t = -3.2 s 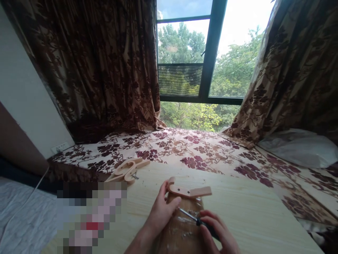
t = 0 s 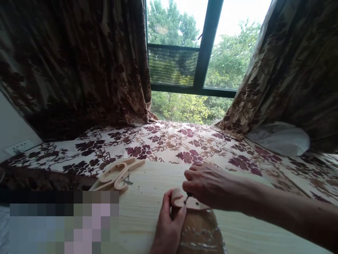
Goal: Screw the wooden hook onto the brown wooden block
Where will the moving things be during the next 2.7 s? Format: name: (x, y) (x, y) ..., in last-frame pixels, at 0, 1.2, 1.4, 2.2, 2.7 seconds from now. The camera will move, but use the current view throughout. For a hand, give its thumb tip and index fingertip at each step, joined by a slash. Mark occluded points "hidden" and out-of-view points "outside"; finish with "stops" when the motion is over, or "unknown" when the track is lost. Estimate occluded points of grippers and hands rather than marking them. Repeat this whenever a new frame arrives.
brown wooden block: (200, 231) (202, 244) (201, 245) (201, 239) (200, 225)

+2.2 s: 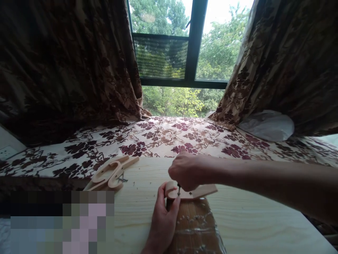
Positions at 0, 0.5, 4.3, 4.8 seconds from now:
black-handled screwdriver: (179, 186) hidden (179, 198) (180, 198)
brown wooden block: (194, 226) (194, 213) hidden hidden
right hand: (184, 186)/(184, 185) (180, 189)/(181, 187) (171, 186)/(177, 186) (172, 184)/(179, 186)

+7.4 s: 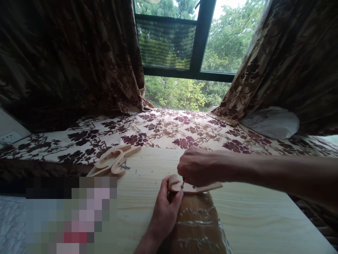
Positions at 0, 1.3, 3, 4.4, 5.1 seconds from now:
black-handled screwdriver: (183, 181) hidden (197, 182) (184, 184) hidden
light wooden hook: (192, 188) (176, 186) (187, 188) (187, 191) (174, 187)
brown wooden block: (198, 222) (197, 219) (195, 204) (195, 207) (196, 208)
right hand: (187, 177)/(191, 179) (182, 184)/(184, 186) (204, 178)/(205, 181) (189, 177)/(197, 184) (189, 184)/(199, 191)

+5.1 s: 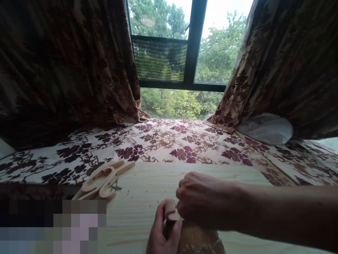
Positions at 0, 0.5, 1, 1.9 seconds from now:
light wooden hook: (172, 212) (169, 214) (183, 218) (168, 214)
brown wooden block: (199, 240) (199, 242) (198, 243) (199, 248)
right hand: (188, 211)/(200, 222) (179, 210)/(189, 214) (185, 213)/(188, 215) (180, 211)/(188, 217)

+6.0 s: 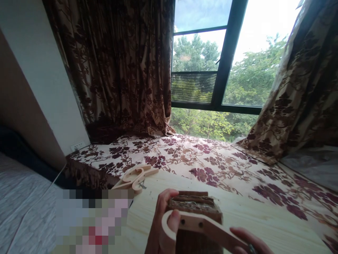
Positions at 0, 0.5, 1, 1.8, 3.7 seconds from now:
black-handled screwdriver: hidden hidden (249, 221) (187, 203) (186, 205)
light wooden hook: (199, 224) (199, 218) (201, 217) (193, 215) (196, 217)
brown wooden block: (194, 224) (197, 222) (198, 240) stops
left hand: (174, 205)/(175, 193) (185, 219)/(175, 191) (190, 224)/(184, 204) (181, 211)/(177, 197) (183, 212)/(177, 199)

